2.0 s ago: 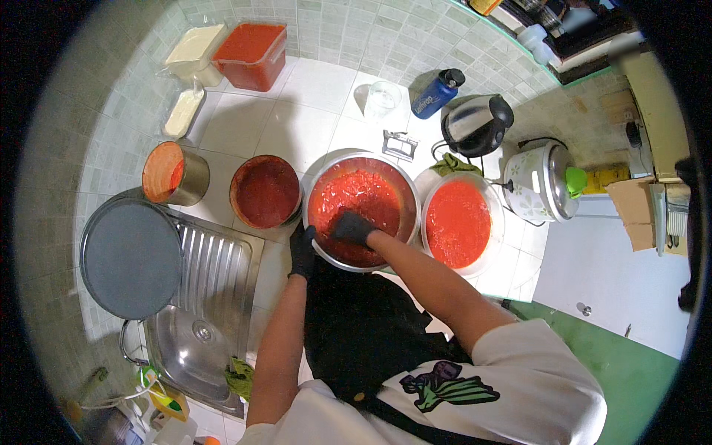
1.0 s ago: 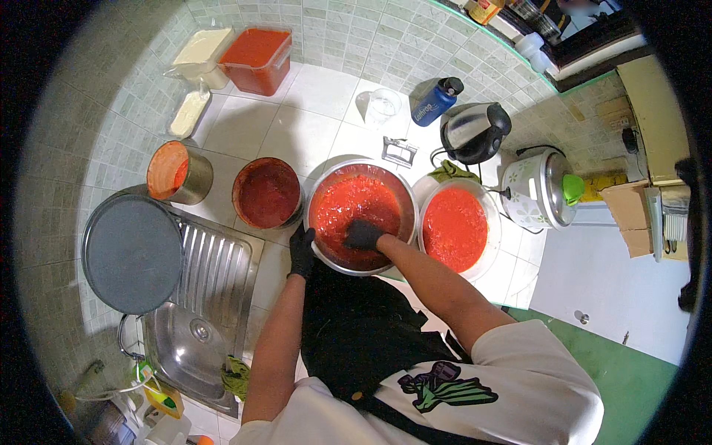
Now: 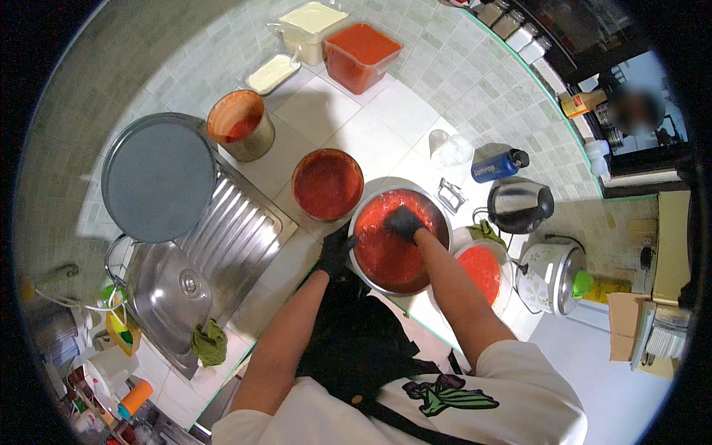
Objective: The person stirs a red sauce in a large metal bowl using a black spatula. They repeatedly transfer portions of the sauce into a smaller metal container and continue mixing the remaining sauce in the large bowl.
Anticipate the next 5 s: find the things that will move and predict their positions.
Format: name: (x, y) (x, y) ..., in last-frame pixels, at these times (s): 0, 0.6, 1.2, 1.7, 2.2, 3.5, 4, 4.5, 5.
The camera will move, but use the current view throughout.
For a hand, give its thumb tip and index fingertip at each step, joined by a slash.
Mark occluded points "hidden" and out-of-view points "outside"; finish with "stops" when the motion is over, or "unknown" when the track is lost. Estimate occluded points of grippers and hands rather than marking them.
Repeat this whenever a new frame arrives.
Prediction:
peeled red tomato: hidden hidden hidden hidden hidden (327, 174) (396, 233) hidden hidden
right hand: (388, 224)/(392, 225) (382, 235)/(383, 237) (381, 242)/(380, 241) (378, 247)/(381, 248) (352, 196)/(350, 189) (323, 186)/(326, 167) (390, 236)/(390, 219) (385, 258)/(389, 255) (372, 258)/(378, 258)

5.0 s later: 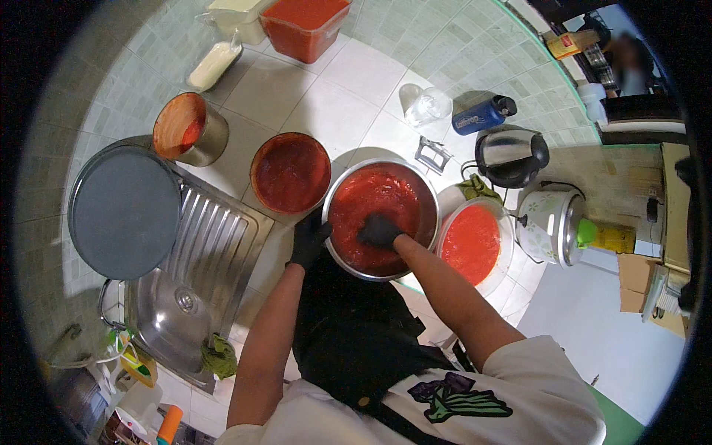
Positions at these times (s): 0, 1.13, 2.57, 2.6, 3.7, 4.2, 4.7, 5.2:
left hand: (328, 221)/(325, 202) (334, 218)/(332, 219) (331, 226)/(325, 221) (331, 224)/(325, 219) (326, 218)/(325, 215) stops
right hand: (361, 233)/(367, 231) (360, 228)/(364, 227) (363, 205)/(363, 206) (363, 205)/(363, 206) (356, 226)/(361, 225) (351, 218)/(353, 219) (337, 237)/(338, 238) (359, 225)/(362, 224)

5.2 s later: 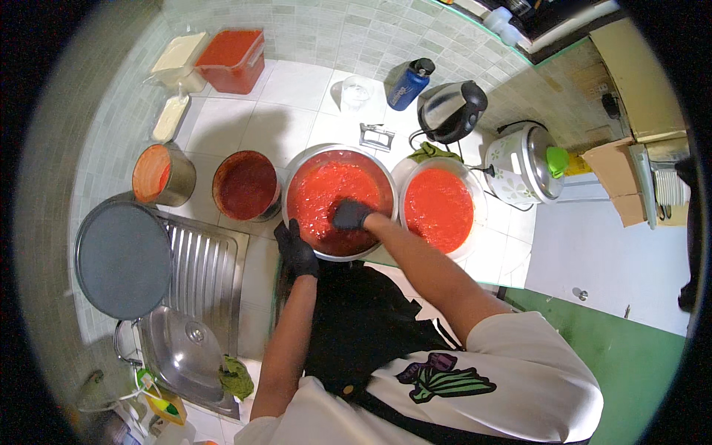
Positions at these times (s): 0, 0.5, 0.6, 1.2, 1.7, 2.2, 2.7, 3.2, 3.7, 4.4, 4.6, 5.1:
peeled red tomato: hidden hidden hidden hidden hidden hidden hidden hidden hidden (249, 182) (265, 171) (357, 198)
left hand: (292, 220)/(291, 218) (294, 220)/(292, 222) (296, 221)/(293, 223) (297, 219)/(295, 219) (299, 214)/(299, 214) (300, 244)/(293, 232) (302, 244)/(296, 234) (303, 245)/(297, 233) (304, 246)/(296, 232) (300, 246)/(295, 235) (300, 246)/(293, 233) (301, 244)/(289, 230)
right hand: (335, 224)/(338, 223) (336, 211)/(339, 210) (332, 207)/(337, 206) (328, 220)/(330, 219) (340, 210)/(337, 203) (284, 189)/(282, 181) (264, 207)/(259, 187) (278, 205)/(278, 196) (274, 205)/(277, 196) (251, 196)/(250, 184) (266, 187)/(262, 174) (361, 208)/(355, 200)

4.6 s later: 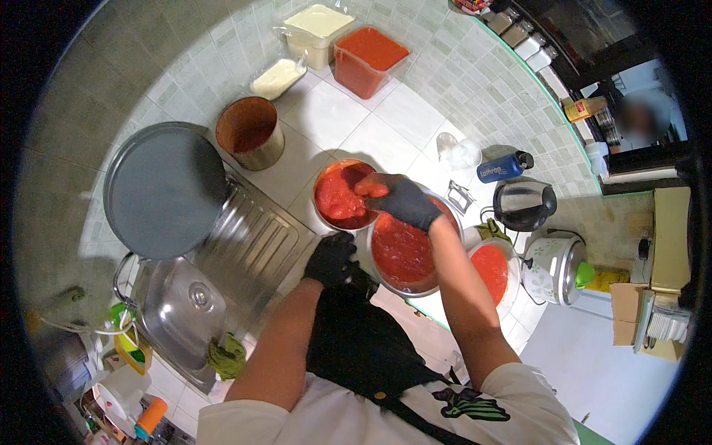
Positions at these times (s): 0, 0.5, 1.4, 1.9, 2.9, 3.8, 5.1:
peeled red tomato: (372, 188) (422, 244) hidden hidden hidden hidden hidden
left hand: (354, 264)/(352, 249) (354, 262)/(348, 244) (371, 236)/(364, 233) (369, 234)/(363, 230) (368, 233)/(359, 227) (364, 235)/(359, 227) (359, 230)/(358, 224)
right hand: (369, 204)/(364, 188) (422, 254)/(420, 244) (386, 251)/(387, 248) (387, 235)/(387, 234) (392, 239)/(396, 240) (391, 237)/(395, 237) (375, 241)/(375, 242)

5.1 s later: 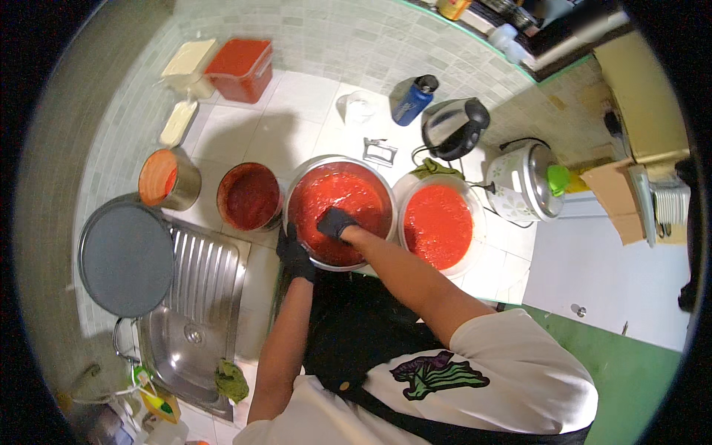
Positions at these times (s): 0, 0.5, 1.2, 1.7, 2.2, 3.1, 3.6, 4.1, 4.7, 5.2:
left hand: (293, 224)/(293, 218) (295, 224)/(293, 217) (306, 232)/(306, 222) (308, 236)/(308, 227) (307, 235)/(306, 237) (301, 236)/(294, 226) (299, 230)/(294, 227) (297, 227)/(290, 221) stops
right hand: (321, 226)/(323, 227) (333, 227)/(339, 226) (302, 194)/(298, 190) (261, 212)/(267, 209) (265, 207)/(264, 201) (337, 217)/(337, 202) (343, 209)/(342, 205) (341, 213)/(344, 216) (328, 225)/(327, 225) (322, 232)/(326, 231)

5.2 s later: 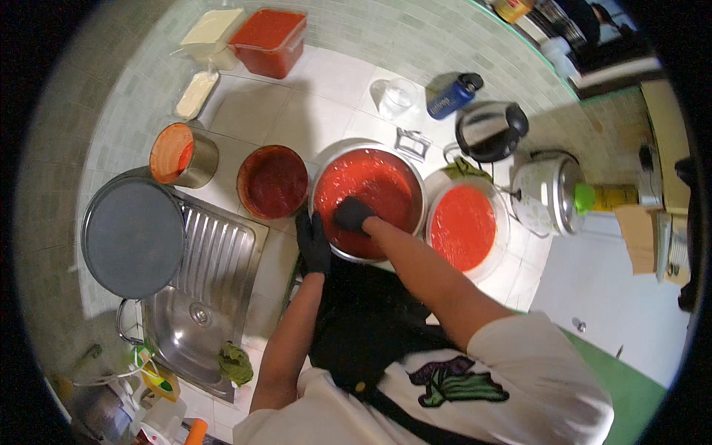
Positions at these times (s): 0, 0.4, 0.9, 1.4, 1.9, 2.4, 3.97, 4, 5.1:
right hand: (341, 219)/(346, 218) (365, 208)/(370, 207) (370, 217)/(373, 216) (366, 215)/(369, 214) (354, 194)/(356, 194) (352, 206)/(354, 205) (365, 229)/(369, 229) (365, 231)/(369, 230) (377, 223)/(381, 222)

